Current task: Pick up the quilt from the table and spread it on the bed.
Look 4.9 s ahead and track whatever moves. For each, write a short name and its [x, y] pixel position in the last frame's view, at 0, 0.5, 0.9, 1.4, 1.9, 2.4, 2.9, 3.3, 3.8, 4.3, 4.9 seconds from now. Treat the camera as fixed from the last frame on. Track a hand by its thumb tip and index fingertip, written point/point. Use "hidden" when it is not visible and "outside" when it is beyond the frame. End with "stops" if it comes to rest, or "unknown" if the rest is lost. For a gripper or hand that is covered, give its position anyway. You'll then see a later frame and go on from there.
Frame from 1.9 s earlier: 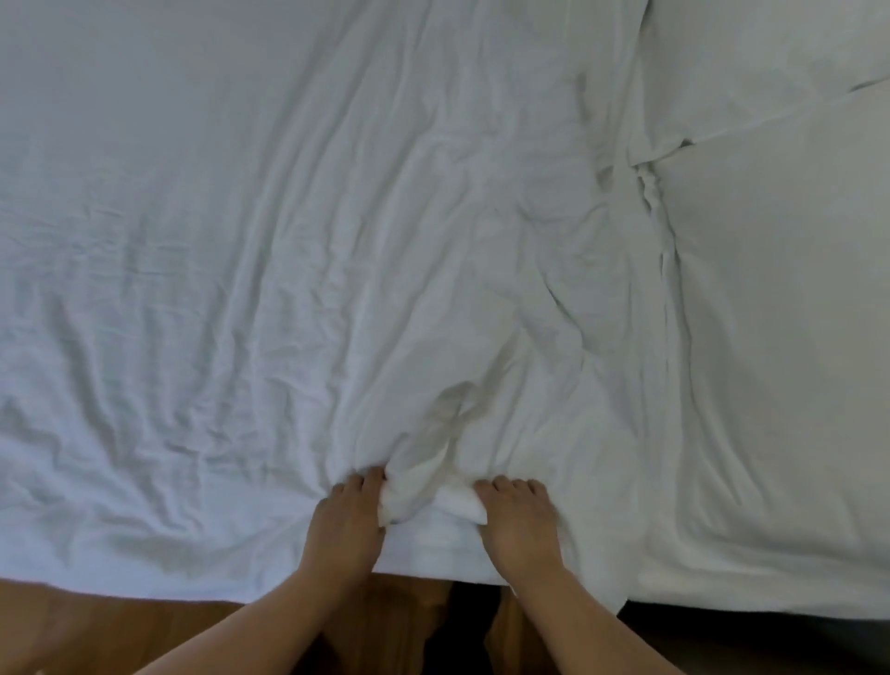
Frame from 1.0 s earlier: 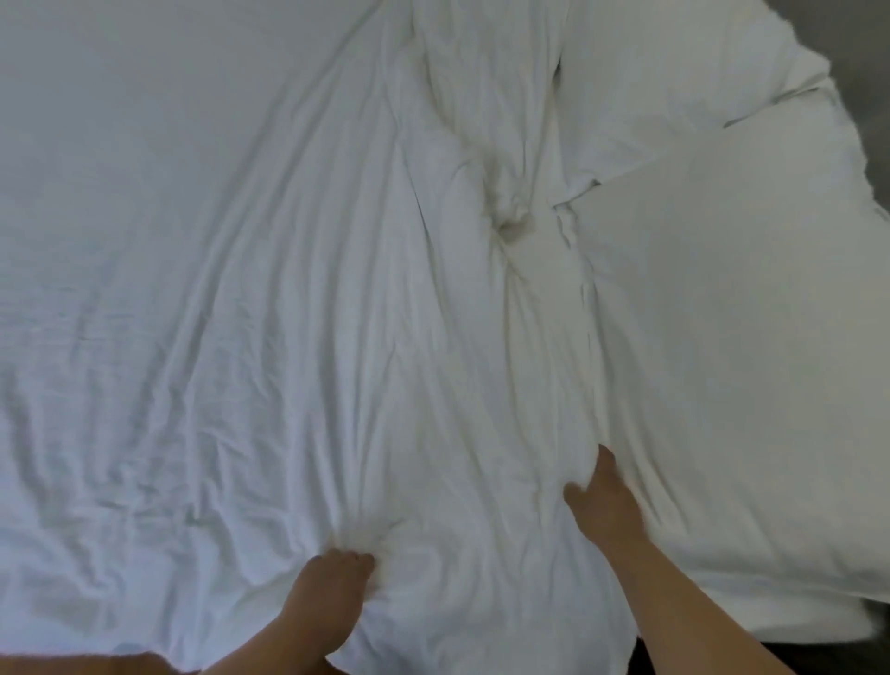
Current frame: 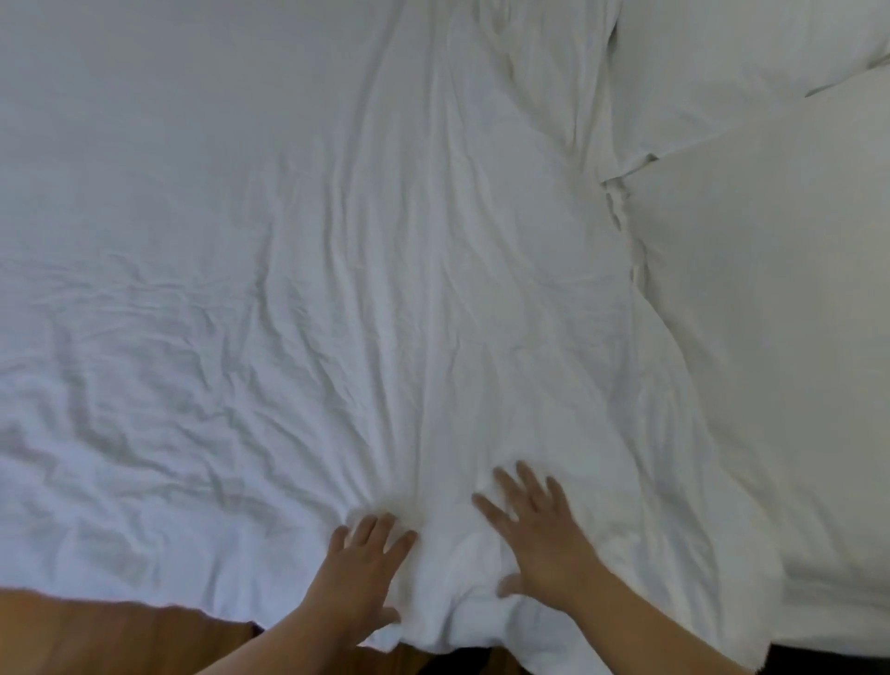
white quilt: [334, 320] [326, 317] [302, 323] [299, 291] [327, 287] [351, 289] [275, 244] [222, 252] [157, 296] [193, 342] [206, 353]
left hand: [393, 622]/[407, 533] [352, 560]/[378, 560] [347, 531]/[352, 499] [270, 526]/[285, 467] [328, 552]/[331, 468] [475, 480]/[472, 451] [451, 502]/[394, 436] [377, 528]/[390, 445] [233, 473]/[239, 484] [205, 518]/[225, 506] [224, 494]/[225, 479]
right hand: [498, 567]/[482, 485] [550, 597]/[532, 560] [461, 455]/[471, 466] [425, 491]/[481, 408] [534, 435]/[554, 427] [616, 455]/[660, 423] [459, 427]/[465, 430] [451, 303]/[487, 313] [261, 337]/[272, 318] [397, 461]/[456, 458] [418, 498]/[463, 496]

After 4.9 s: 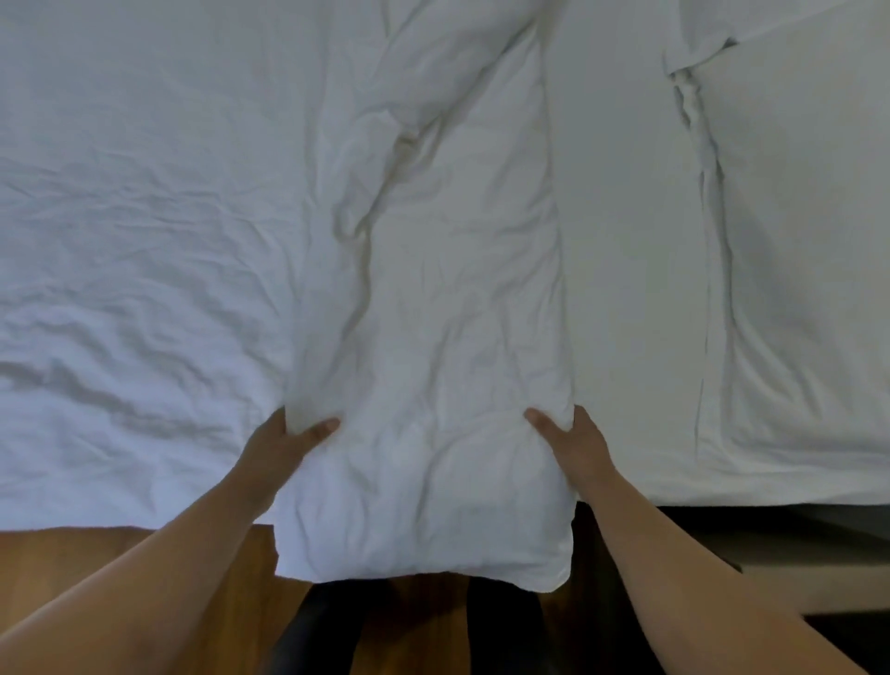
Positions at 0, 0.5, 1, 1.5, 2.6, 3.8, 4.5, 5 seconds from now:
white quilt: [285, 271] [275, 238] [246, 176] [219, 100] [222, 59] [286, 128] [272, 243] [215, 238]
left hand: [342, 417]/[322, 403] [314, 354]/[308, 362] [306, 337]/[304, 359] [349, 215]/[332, 207] [313, 165]/[320, 187] [276, 344]/[263, 353] [283, 462]/[302, 443] [224, 495]/[238, 486]
right hand: [526, 408]/[552, 404] [517, 382]/[551, 389] [511, 331]/[554, 318] [391, 70]/[451, 82] [338, 105]/[357, 75] [471, 312]/[517, 287] [497, 410]/[557, 407] [446, 407]/[477, 373]

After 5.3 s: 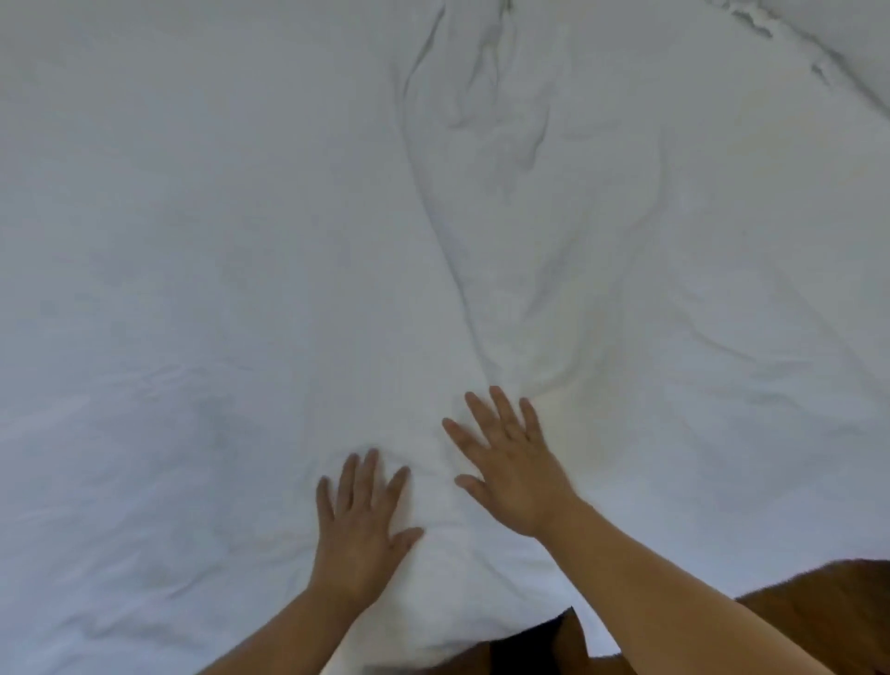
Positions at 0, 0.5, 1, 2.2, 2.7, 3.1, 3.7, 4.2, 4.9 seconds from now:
white quilt: [403, 327] [275, 350] [234, 385] [131, 371] [69, 390] [45, 350] [70, 306] [72, 266] [59, 153]
left hand: [418, 530]/[398, 482] [209, 665]/[226, 591] outside outside outside/[31, 430] outside/[18, 412] outside outside outside/[5, 182]
right hand: [462, 476]/[453, 419] [374, 568]/[405, 520] outside/[276, 635] outside/[19, 614] outside/[68, 500] outside/[4, 498] outside outside outside

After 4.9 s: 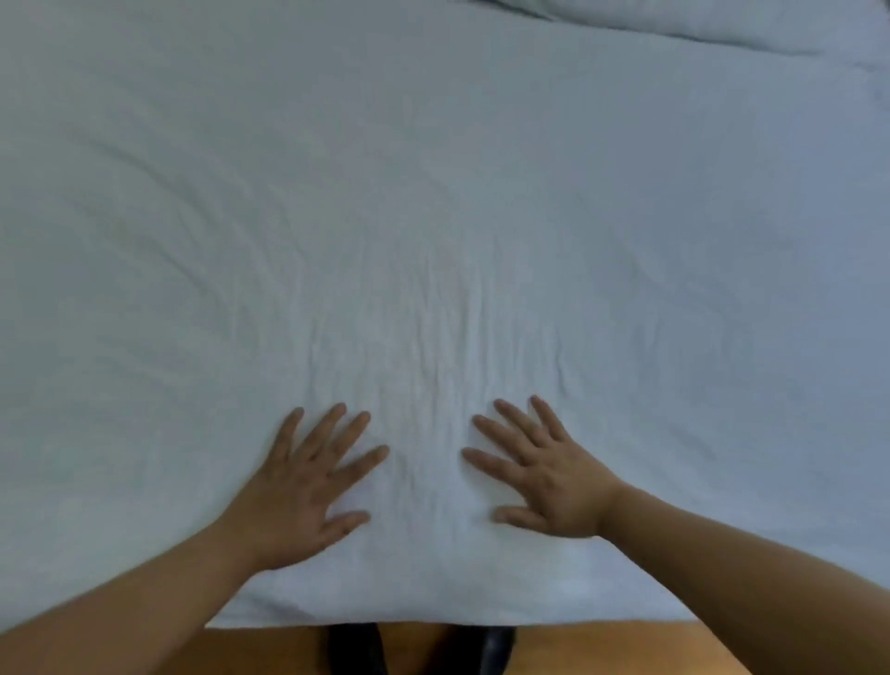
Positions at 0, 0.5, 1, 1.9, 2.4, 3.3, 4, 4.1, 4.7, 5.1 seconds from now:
white quilt: [445, 285] [367, 276] [230, 292] [41, 209] outside outside [53, 135] [55, 109] [125, 25] [153, 30]
left hand: [365, 511]/[378, 447] [245, 524]/[248, 460] [93, 478]/[103, 418] outside outside outside outside outside outside outside/[42, 13]
right hand: [493, 509]/[469, 443] [348, 541]/[327, 470] [197, 443]/[212, 375] outside outside outside outside outside outside outside/[25, 35]

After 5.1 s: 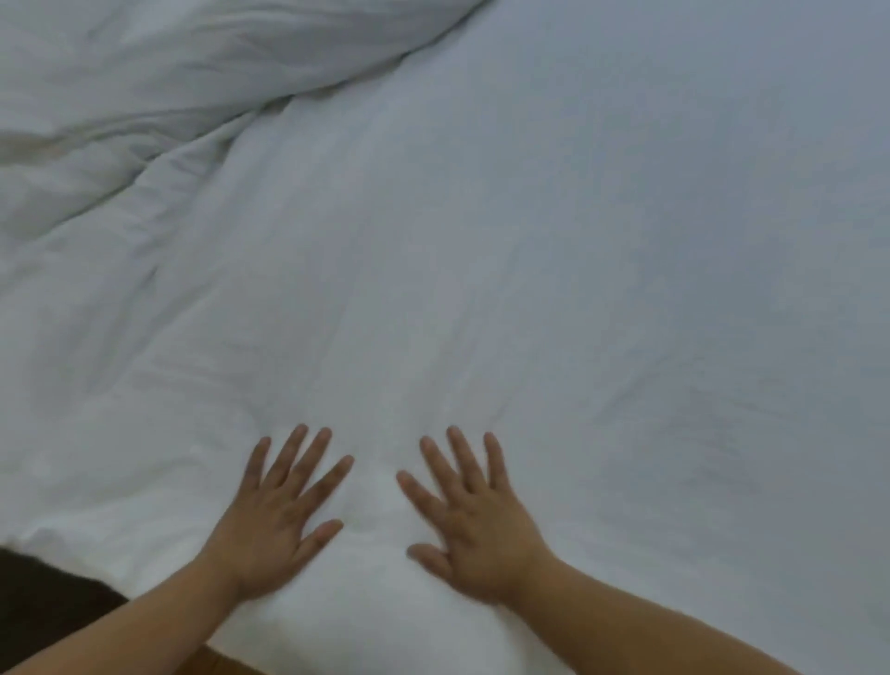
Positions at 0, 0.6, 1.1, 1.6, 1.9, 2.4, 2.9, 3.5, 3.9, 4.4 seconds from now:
white quilt: [473, 299] [357, 253] [304, 238] [235, 180] [202, 167] [191, 76] [357, 130] [362, 242] [374, 280] [406, 208]
left hand: [337, 515]/[343, 454] [198, 486]/[225, 425] [133, 412]/[163, 359] outside outside outside [17, 319]/[44, 284] outside/[39, 352] outside outside/[1, 360]
right hand: [412, 541]/[410, 466] [260, 502]/[282, 432] [178, 397]/[204, 342] [87, 277]/[115, 227] [9, 379]/[71, 341] [58, 146]/[106, 180] [149, 330]/[224, 332] [203, 431]/[297, 437] [248, 484]/[335, 487] [239, 466]/[330, 479]

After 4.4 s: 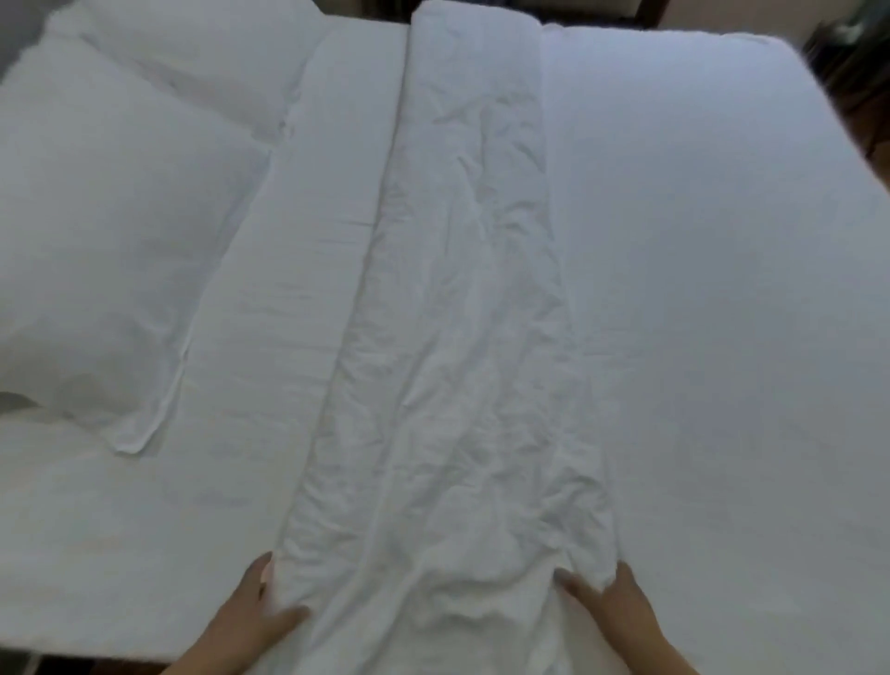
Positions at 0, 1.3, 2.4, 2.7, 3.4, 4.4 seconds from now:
white quilt: [612, 355] [567, 401] [556, 343] [560, 366] [568, 449] [653, 401]
left hand: [312, 614]/[275, 554] [299, 600]/[286, 569] [385, 382]/[363, 355] [416, 444]/[407, 403] outside/[413, 589] [485, 665]/[458, 587]
right hand: [553, 576]/[594, 566] [546, 599]/[577, 587] [527, 378]/[557, 358] [468, 449]/[480, 407] [469, 642]/[498, 557] [592, 642]/[593, 578]

